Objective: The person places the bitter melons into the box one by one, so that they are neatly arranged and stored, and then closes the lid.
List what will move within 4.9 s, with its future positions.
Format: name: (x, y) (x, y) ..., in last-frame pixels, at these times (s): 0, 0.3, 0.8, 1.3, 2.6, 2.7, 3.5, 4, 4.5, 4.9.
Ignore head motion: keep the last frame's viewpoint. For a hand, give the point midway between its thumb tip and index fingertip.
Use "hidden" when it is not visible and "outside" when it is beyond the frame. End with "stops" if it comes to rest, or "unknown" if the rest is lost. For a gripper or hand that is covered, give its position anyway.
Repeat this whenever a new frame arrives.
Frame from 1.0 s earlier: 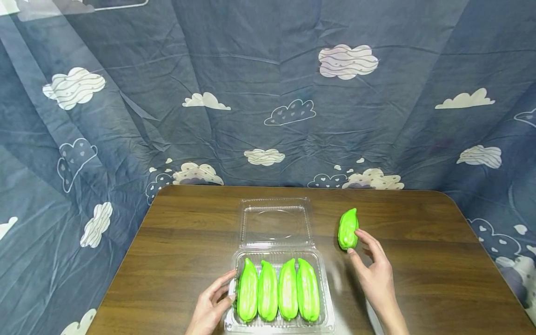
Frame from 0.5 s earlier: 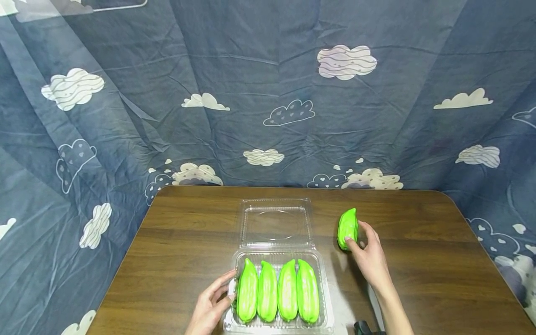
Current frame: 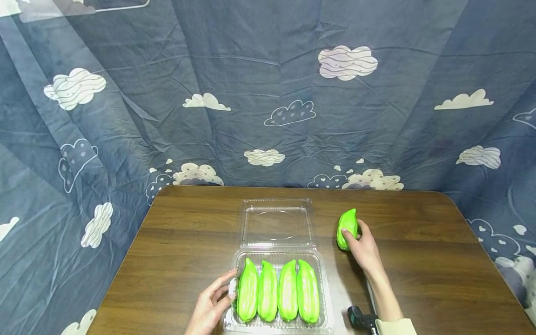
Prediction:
green bitter melon: (347, 230) (347, 231) (347, 237) (340, 243) (294, 271) (290, 274) (261, 286) stops
right hand: (358, 223) (358, 225) (360, 232) (353, 239) (309, 267) (304, 270) (274, 276) (268, 277) (267, 279) (273, 274)

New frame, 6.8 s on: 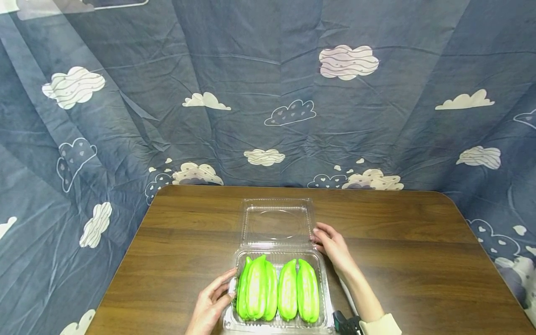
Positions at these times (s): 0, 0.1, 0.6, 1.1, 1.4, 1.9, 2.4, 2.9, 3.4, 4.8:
clear plastic box with hinged lid: (278, 268) (278, 268) (278, 267) (278, 262) (278, 259) (277, 262) (278, 272) (279, 283) (279, 285) (278, 288)
right hand: (322, 225) (321, 225) (317, 222) (318, 215) (320, 214) (321, 216) (327, 231) (330, 244) (332, 260) (332, 282)

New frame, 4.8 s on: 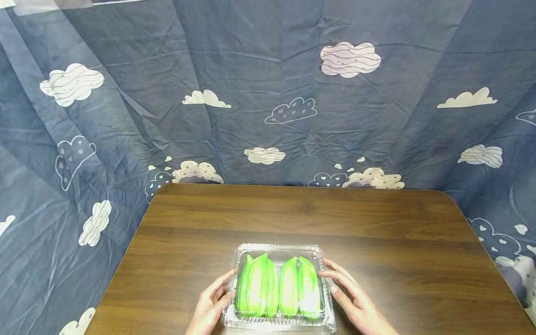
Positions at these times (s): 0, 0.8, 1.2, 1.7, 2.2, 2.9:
left hand: (244, 281) (240, 287) (240, 289) (239, 292) stops
right hand: (333, 281) (330, 282) (332, 281) (334, 287) (335, 294) (335, 301)

